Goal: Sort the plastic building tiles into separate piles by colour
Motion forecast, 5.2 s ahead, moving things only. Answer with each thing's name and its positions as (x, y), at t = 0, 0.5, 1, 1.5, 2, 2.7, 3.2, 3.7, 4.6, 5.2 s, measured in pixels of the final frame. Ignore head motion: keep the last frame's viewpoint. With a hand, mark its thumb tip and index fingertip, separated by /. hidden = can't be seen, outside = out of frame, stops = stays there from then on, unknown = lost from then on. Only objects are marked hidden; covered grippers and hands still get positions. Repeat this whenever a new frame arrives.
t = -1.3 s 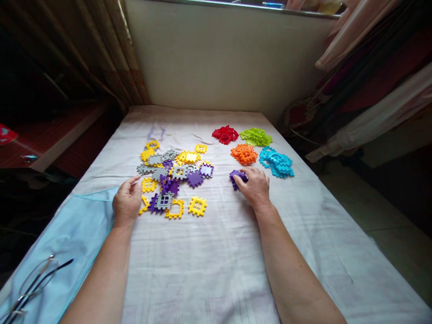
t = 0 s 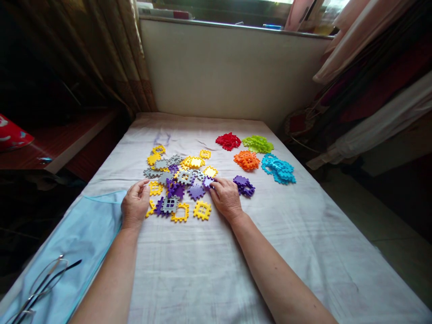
purple solid tile: (209, 183) (231, 190) (240, 189) stops
purple solid tile: (196, 192) (196, 192) (196, 192) (196, 192) (195, 192) (242, 182) (256, 185) stops
purple frame tile: hidden hidden hidden hidden hidden hidden hidden (173, 189) (170, 193) (205, 203)
left hand: (146, 187)/(148, 182) (146, 187)/(148, 182) (147, 187)/(148, 182) (147, 187)/(149, 182) (147, 187)/(150, 183) (148, 187)/(151, 183) (149, 188)/(151, 184) (150, 188)/(153, 183) (170, 193)/(169, 192) (196, 204)/(200, 199)
right hand: (211, 188)/(209, 186) (238, 185)/(235, 183) (249, 184)/(243, 181) (215, 195)/(211, 192) (193, 199)/(197, 185) (239, 186)/(244, 177) (254, 186)/(258, 183) (257, 186)/(258, 183) (247, 187)/(242, 182) (214, 202)/(210, 197)

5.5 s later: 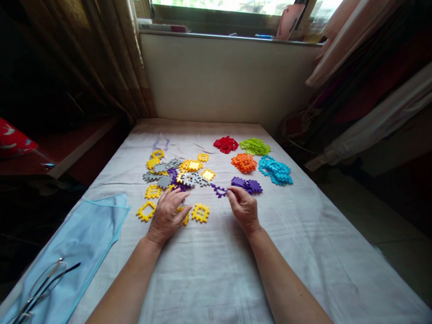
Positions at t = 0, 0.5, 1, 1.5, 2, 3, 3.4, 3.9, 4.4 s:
purple frame tile: (219, 191) (250, 187) (250, 187) (250, 187) (250, 187) hidden hidden hidden hidden
grey window tile: (169, 206) (169, 206) (167, 206) (151, 195) stops
purple solid tile: (159, 210) (159, 210) (159, 210) (159, 210) (159, 210) (189, 207) (197, 209) (255, 193) (254, 199)
left hand: (188, 206)/(189, 195) (175, 210)/(172, 194) (173, 211)/(171, 197) (158, 200)/(151, 185) (170, 218)/(165, 201) (194, 217)/(187, 197) (202, 220)/(197, 198) (180, 200)/(181, 190) (171, 198)/(169, 188)
right hand: (230, 193)/(227, 191) (258, 186)/(256, 186) (259, 184)/(257, 185) (259, 185)/(256, 186) (258, 184)/(254, 188) (211, 205)/(208, 207) (205, 209)/(204, 209) (264, 188)/(259, 186) (262, 190)/(258, 186)

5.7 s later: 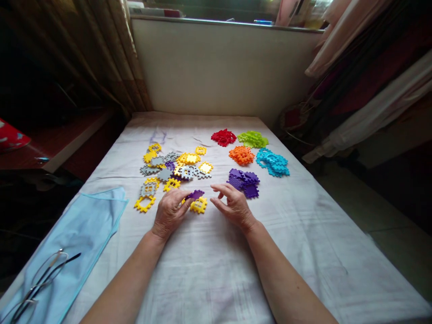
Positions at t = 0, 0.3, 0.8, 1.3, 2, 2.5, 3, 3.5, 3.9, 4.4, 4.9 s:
purple solid tile: (194, 195) (199, 197) (241, 178) stops
purple window tile: hidden hidden hidden hidden hidden (175, 181) (175, 180) (195, 187) (218, 187) (254, 183) (253, 182)
left hand: (192, 199)/(193, 193) (196, 202)/(197, 197) (189, 197)/(191, 189) (176, 192)/(179, 186) (191, 187)/(189, 175) (176, 195)/(179, 194) (178, 186)/(175, 174) (195, 194)/(192, 176) (206, 203)/(203, 181) (195, 197)/(199, 187) (190, 196)/(193, 191)
right hand: (213, 197)/(210, 188) (206, 200)/(203, 195) (246, 178)/(245, 174) (256, 177)/(253, 176) (254, 177)/(248, 176) (234, 184)/(228, 183) (223, 189)/(217, 189) (213, 194)/(210, 189) (227, 186)/(223, 179) (262, 180)/(261, 177) (264, 180)/(261, 177)

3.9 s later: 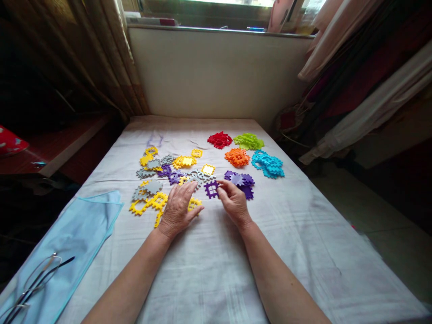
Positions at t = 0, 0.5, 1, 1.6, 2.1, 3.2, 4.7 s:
purple window tile: (212, 189) (248, 185) (248, 184) (248, 184) (248, 184) hidden hidden
purple cut-out tile: (175, 178) (175, 178) (175, 178) (175, 178) (171, 176) (249, 181) (247, 182)
left hand: (200, 205)/(197, 183) (189, 200)/(193, 190) (184, 198)/(188, 194) (178, 185)/(179, 172) (173, 182)/(170, 173) (213, 198)/(212, 181) (172, 180)/(170, 176)
right hand: (220, 189)/(218, 181) (256, 182)/(255, 179) (258, 182)/(256, 179) (259, 181)/(255, 178) (260, 181)/(255, 177) (254, 177)/(251, 177) (261, 180)/(256, 178)

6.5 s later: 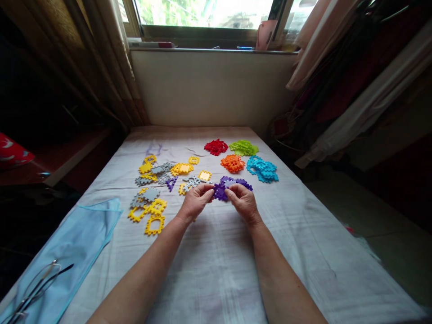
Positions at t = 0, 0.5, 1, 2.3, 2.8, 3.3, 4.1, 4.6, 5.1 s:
purple cut-out tile: (220, 191) (241, 186) (239, 185) hidden hidden hidden hidden hidden hidden
purple triangular tile: (171, 184) (171, 183) (171, 183) (229, 184) (236, 184) hidden hidden hidden hidden
pile of purple tiles: (234, 187) (234, 187) (234, 187) (234, 187) (234, 189) (233, 189) (232, 186) (225, 185) (199, 168)
bunch of yellow and grey tiles: (173, 180) (173, 180) (173, 180) (173, 180) (175, 181) (174, 179) (166, 176) (155, 198) (155, 198)
left hand: (219, 191)/(215, 189) (179, 186)/(181, 183) (169, 189)/(168, 185) (213, 199)/(213, 183) (213, 194)/(212, 181) (207, 181)/(207, 175) (204, 166)/(202, 161) (179, 185)/(177, 177) (145, 183)/(143, 177)

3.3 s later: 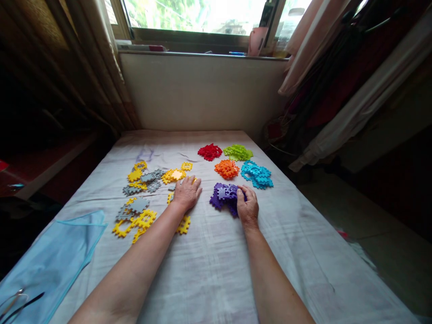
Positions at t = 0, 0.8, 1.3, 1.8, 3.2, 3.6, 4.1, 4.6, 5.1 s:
pile of purple tiles: (227, 198) (226, 195) (219, 193) (192, 175) (181, 159) stops
bunch of yellow and grey tiles: (165, 189) (156, 185) (144, 209) (145, 209) (147, 208) (148, 209) (160, 211) (152, 219) (155, 212)
yellow arch tile: (136, 247) (136, 247) (136, 247) (136, 247) (136, 247) (136, 247) (136, 247) (131, 281) hidden
yellow window tile: (183, 225) (183, 225) (183, 225) (183, 225) (183, 225) (183, 225) (183, 225) (183, 225) (189, 238)
yellow frame tile: (140, 167) (140, 167) (140, 167) (140, 167) (138, 167) (133, 181) (152, 185) (177, 189) (177, 189)
left hand: (201, 189)/(201, 181) (198, 173)/(196, 167) (171, 194)/(170, 185) (133, 192)/(132, 186) (132, 192)/(135, 189) (128, 192)/(123, 184) (151, 192)/(152, 185) (153, 260)/(143, 224) (171, 227)/(161, 209)
right hand: (240, 191)/(237, 187) (233, 191)/(235, 187) (217, 195)/(224, 184) (191, 179)/(198, 169) (138, 168)/(139, 161) (131, 181)/(133, 179) (173, 190)/(171, 179) (192, 223)/(189, 214) (187, 253)/(193, 231)

